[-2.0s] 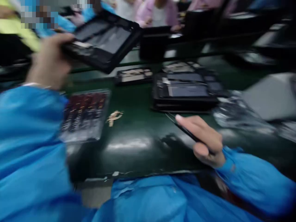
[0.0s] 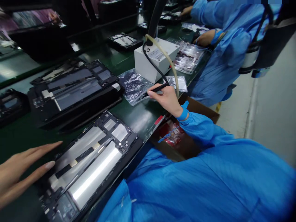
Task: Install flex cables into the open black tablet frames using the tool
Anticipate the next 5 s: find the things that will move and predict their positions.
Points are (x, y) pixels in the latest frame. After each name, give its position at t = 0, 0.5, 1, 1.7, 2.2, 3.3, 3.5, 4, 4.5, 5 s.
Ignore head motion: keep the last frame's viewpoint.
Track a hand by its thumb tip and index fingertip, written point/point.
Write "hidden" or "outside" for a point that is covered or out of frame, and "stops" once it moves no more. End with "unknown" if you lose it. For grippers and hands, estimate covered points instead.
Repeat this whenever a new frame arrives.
black tweezers: (156, 89) (282, 104) (254, 88) (64, 126) (71, 131) hidden hidden hidden (30, 160) (22, 163)
open black tablet frame: hidden hidden (125, 145) (89, 172) (83, 180) (83, 185) stops
thin black flex cable: hidden hidden hidden hidden hidden hidden hidden outside outside (3, 177)
right hand: (147, 93)/(147, 93) (275, 98)/(275, 94) (257, 92)/(261, 98) (50, 142)/(67, 137) (63, 143)/(72, 140) unknown

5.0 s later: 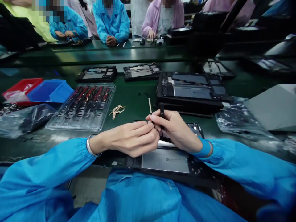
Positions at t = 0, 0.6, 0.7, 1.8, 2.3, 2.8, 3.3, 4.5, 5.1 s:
black tweezers: (162, 112) (159, 120) (158, 120) (171, 106) (170, 106) (173, 118) (196, 127) (189, 126) (192, 124)
open black tablet frame: (164, 154) (164, 154) (164, 154) (164, 154) (164, 154) (164, 154) (164, 154) (165, 144) (165, 145)
thin black flex cable: (150, 111) (151, 114) (150, 115) (152, 108) (151, 106) (157, 123) (174, 126) stops
beige adhesive backing strip: (150, 105) (153, 110) (151, 110) hidden hidden hidden hidden hidden hidden
left hand: (153, 138)/(155, 136) (146, 119)/(143, 121) (147, 119)/(143, 123) (156, 114)/(149, 121) (161, 119)/(149, 108) (161, 122)/(155, 107) (153, 129)/(155, 114) (158, 134)/(162, 129) (156, 131)/(164, 131)
right hand: (149, 116)/(148, 120) (150, 120)/(149, 126) (150, 121)/(150, 127) (155, 111)/(152, 109) (157, 107)/(153, 112) (161, 126)/(162, 128) (187, 127)/(189, 132) (183, 127)/(185, 131) (180, 126)/(185, 130)

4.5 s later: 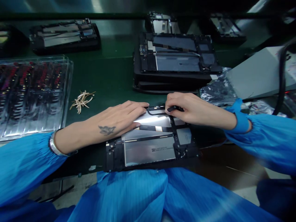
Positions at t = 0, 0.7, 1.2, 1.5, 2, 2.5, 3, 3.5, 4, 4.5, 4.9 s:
black tweezers: (174, 109) (178, 107) (178, 108) (177, 109) (175, 110) (199, 184) (167, 164) outside (242, 128) (223, 124) (223, 131)
open black tablet frame: (149, 136) (149, 137) (148, 138) (148, 139) (148, 139) (147, 137) (147, 135) hidden (178, 112) (171, 116) (177, 111)
thin black flex cable: (155, 113) (156, 113) (157, 113) (157, 112) (157, 112) (164, 111) (162, 102) hidden hidden hidden hidden
left hand: (140, 125)/(144, 117) (137, 121)/(147, 118) (137, 121)/(149, 116) (137, 122)/(148, 114) (137, 119)/(150, 114) (155, 111)/(155, 109) (158, 103)/(156, 102) (164, 109)/(147, 103) (145, 87)/(127, 110) (143, 89)/(128, 108) (143, 88)/(130, 108)
right hand: (168, 111)/(170, 114) (165, 110)/(170, 113) (167, 110)/(172, 113) (168, 110)/(171, 113) (168, 111)/(170, 113) outside/(139, 170) (156, 172)/(141, 173) (261, 122)/outside (216, 113)/(208, 95) (202, 112)/(194, 97) (206, 119)/(202, 98)

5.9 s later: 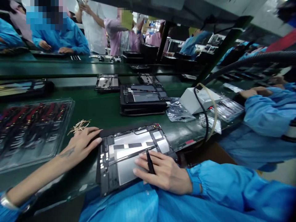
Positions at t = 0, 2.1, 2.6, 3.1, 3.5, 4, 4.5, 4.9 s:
black tweezers: (150, 163) (166, 123) (227, 122) (195, 117) (193, 116) (192, 118) outside outside
open black tablet frame: (21, 88) (21, 88) (77, 128) (107, 150) (109, 153) (110, 155) (118, 152) (123, 150)
black foam pad: hidden hidden hidden (99, 133) (97, 143) (97, 179) stops
right hand: (145, 177)/(138, 170) (156, 137)/(150, 122) (214, 113)/(210, 113) (190, 116)/(187, 116) (188, 116)/(185, 116) (186, 117)/(183, 117) (280, 156)/(284, 152) outside

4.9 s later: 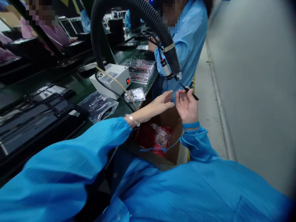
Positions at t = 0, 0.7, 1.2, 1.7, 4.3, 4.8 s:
black tweezers: (189, 92) outside (17, 175) (17, 176) hidden outside
left hand: (173, 105)/(173, 91) (11, 213)/(28, 194) (9, 219)/(34, 199) (11, 218)/(35, 198) unknown
right hand: (192, 87)/(188, 90) outside (8, 192)/(21, 188) (9, 191)/(21, 186) unknown

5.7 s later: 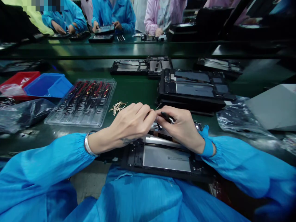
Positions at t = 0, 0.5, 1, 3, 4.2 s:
black tweezers: (166, 117) (169, 109) (178, 101) hidden (196, 126)
open black tablet frame: (166, 151) (166, 151) (166, 151) (166, 151) (167, 144)
thin black flex cable: (157, 111) (153, 109) (159, 99) hidden (174, 124)
beige adhesive backing strip: (158, 107) (121, 104) hidden hidden hidden
left hand: (152, 116)/(148, 118) (111, 105)/(121, 104) (163, 107)/(154, 114) (124, 150)/(128, 143) (150, 119)/(153, 114)
right hand: (155, 117)/(153, 119) (153, 114)/(155, 116) (160, 105)/(159, 102) unknown

